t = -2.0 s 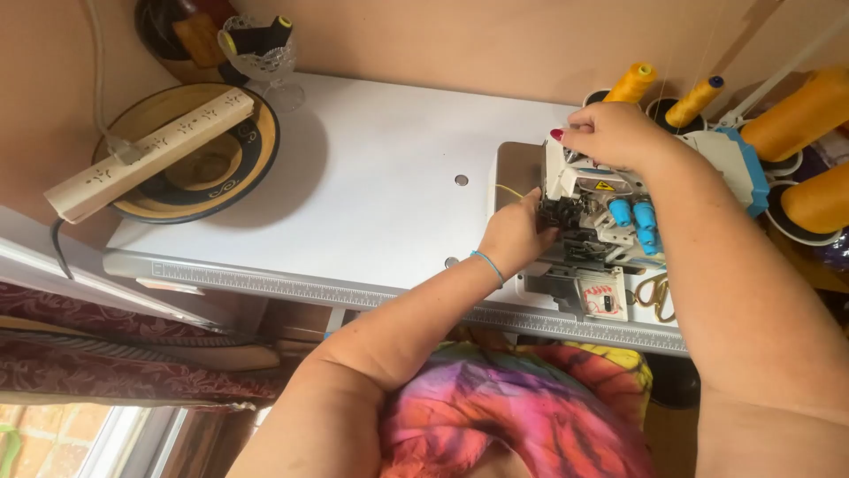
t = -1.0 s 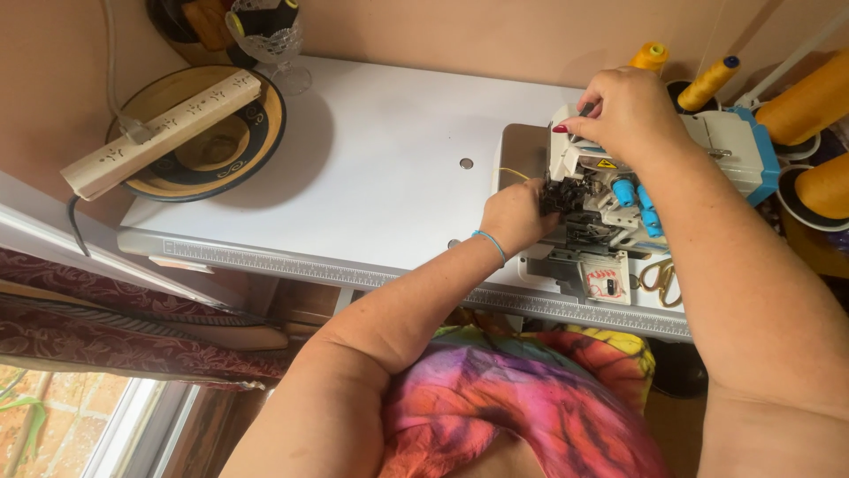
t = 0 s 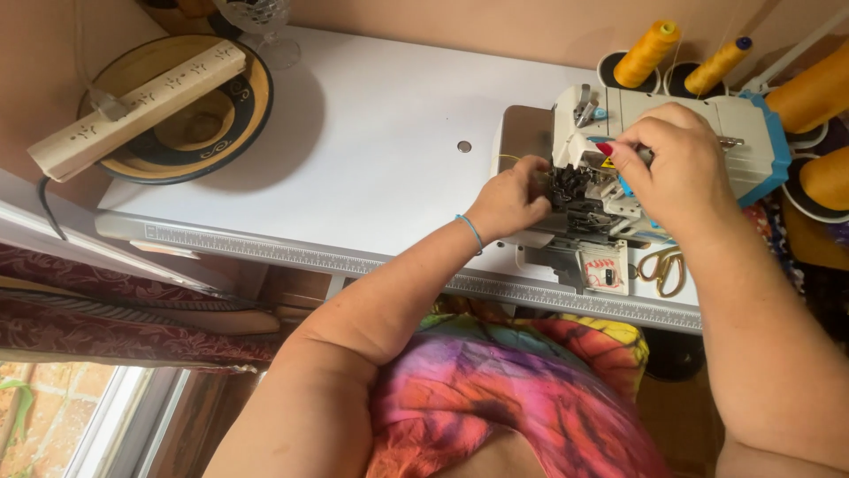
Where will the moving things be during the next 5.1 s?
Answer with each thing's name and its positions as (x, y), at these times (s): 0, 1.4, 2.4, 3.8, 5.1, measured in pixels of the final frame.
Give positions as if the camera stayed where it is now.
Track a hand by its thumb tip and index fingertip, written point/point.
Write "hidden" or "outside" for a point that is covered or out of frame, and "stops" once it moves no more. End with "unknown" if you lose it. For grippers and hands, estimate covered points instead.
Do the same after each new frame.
gold-handled scissors: (665, 267) (665, 267) (665, 267) (665, 267) (681, 237)
sewing machine front cover: (600, 267) (605, 228) (634, 226) stops
sewing machine metal cloth plate: (525, 143) (544, 152) (569, 191) stops
left hand: (541, 202)/(543, 168) (533, 201)/(529, 196) (529, 199)/(525, 198) (543, 197)/(535, 199) (698, 309)/(707, 258)
right hand: (614, 147)/(622, 141) (623, 228)/(657, 239) (747, 258)/(763, 270) (733, 160)/(719, 154) (719, 276)/(754, 274)

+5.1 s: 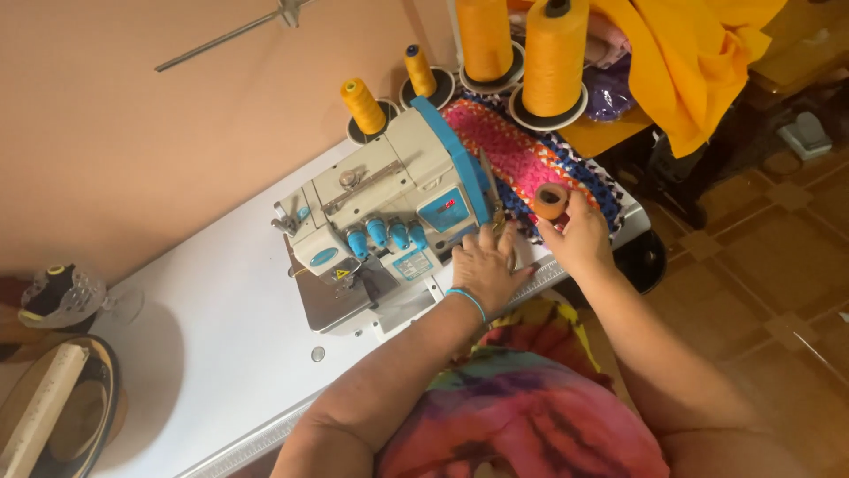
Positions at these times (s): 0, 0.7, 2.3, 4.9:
gold-handled scissors: (496, 212) (496, 212) (528, 180) hidden
nearly empty orange thread cone: (549, 202) (565, 209) (819, 38) hidden
yellow shirt with red and green panel: (683, 60) (683, 60) (683, 60) outside
left hand: (532, 273)/(510, 225) (516, 258)/(489, 216) (576, 264)/(555, 207) (632, 292)/(592, 206)
right hand: (538, 225)/(561, 203) (550, 234)/(574, 208) (823, 23)/(843, 33) unknown

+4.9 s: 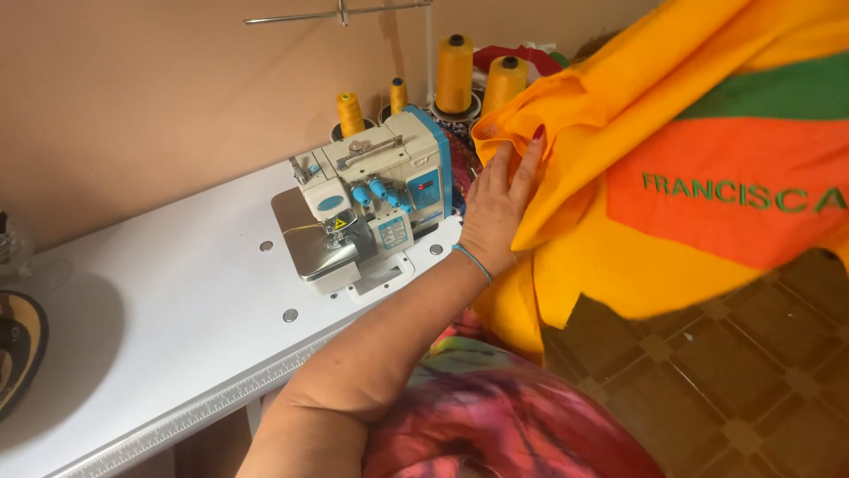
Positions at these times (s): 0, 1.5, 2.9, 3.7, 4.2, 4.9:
yellow shirt with red and green panel: (677, 173) (556, 346) (607, 255) (541, 373) (622, 283) (586, 247)
left hand: (552, 210)/(533, 140) (516, 323)/(509, 303) (520, 194)/(516, 206) (497, 341)/(499, 339) (518, 200)/(532, 196) (478, 188)/(477, 175)

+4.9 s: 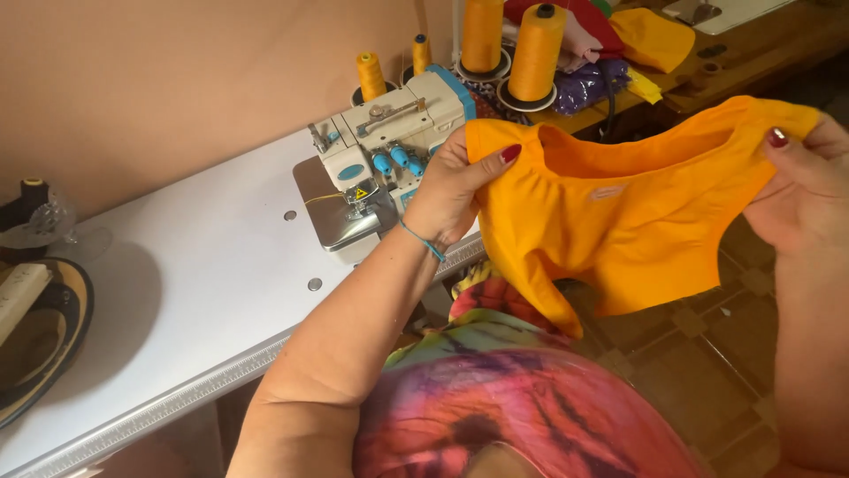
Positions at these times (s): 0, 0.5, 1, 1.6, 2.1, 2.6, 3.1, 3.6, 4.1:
yellow shirt with red and green panel: (624, 219) (595, 241) (541, 266) (518, 251) (456, 260) (212, 284) (192, 339) (264, 339) (256, 333)
left hand: (509, 154)/(508, 139) (516, 187)/(495, 139) (536, 204)/(547, 177) (472, 168)/(479, 163) (376, 191)/(388, 186) unknown
right hand: (772, 137)/(772, 114) (654, 185)/(658, 162) (562, 213)/(580, 180) (568, 257)/(575, 241) (529, 259)/(529, 248) (324, 287)/(325, 281) (315, 311)/(311, 301) (328, 295)/(323, 289) (349, 304)/(346, 300)

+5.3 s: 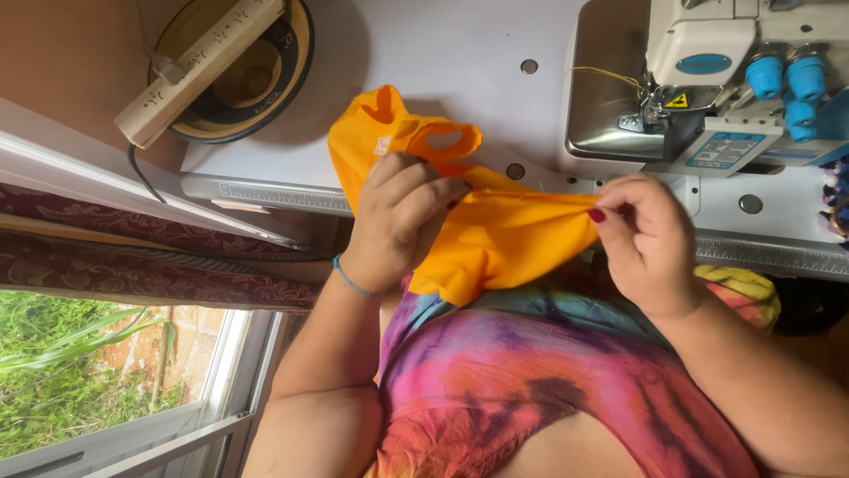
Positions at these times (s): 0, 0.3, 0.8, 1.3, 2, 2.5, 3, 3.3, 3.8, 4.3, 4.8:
yellow shirt with red and green panel: (464, 219) (473, 245) (476, 258) (471, 257) (474, 261) (476, 275) (480, 280) (484, 285) (490, 284) (488, 271) (490, 268)
left hand: (450, 190)/(462, 187) (429, 207)/(440, 201) (435, 216)/(441, 216) (442, 221)/(435, 217) (451, 234)/(448, 231) (495, 249)/(489, 240) (506, 260)/(494, 256) (502, 257)/(492, 262) (502, 256)/(492, 257) (482, 255)/(480, 250) (444, 254)/(452, 243)
right hand: (594, 209)/(600, 206) (543, 268)/(563, 247) (556, 241)/(573, 237) (554, 249)/(578, 243) (556, 247)/(575, 234) (512, 251)/(513, 239) (526, 250)/(525, 241) (520, 255)/(521, 246) (519, 255)/(520, 246) (538, 257)/(538, 238) (560, 255)/(560, 242)

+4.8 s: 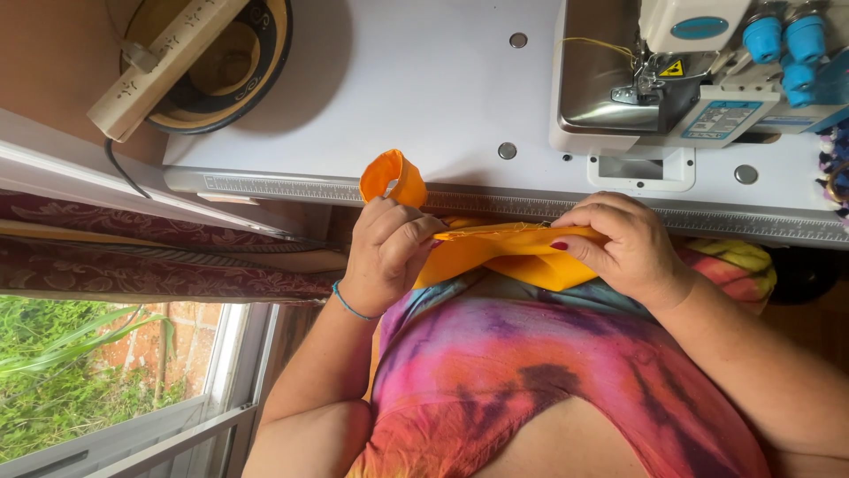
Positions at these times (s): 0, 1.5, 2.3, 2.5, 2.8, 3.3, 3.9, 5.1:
yellow shirt with red and green panel: (484, 252) (502, 167) (487, 168) (490, 171) (495, 169) (490, 167) (498, 159) (485, 167)
left hand: (436, 240)/(444, 228) (617, 99)/(611, 85) (618, 108)/(619, 97) (623, 115)/(624, 99) (624, 121)/(629, 100) (625, 124)/(633, 94) (638, 117)/(644, 76) (627, 126)/(635, 78)
right hand: (556, 236)/(555, 222) (624, 215)/(644, 241) (631, 210)/(649, 227) (632, 206)/(654, 226) (628, 212)/(647, 231) (627, 213)/(637, 234) (630, 199)/(633, 221) (626, 196)/(634, 220)

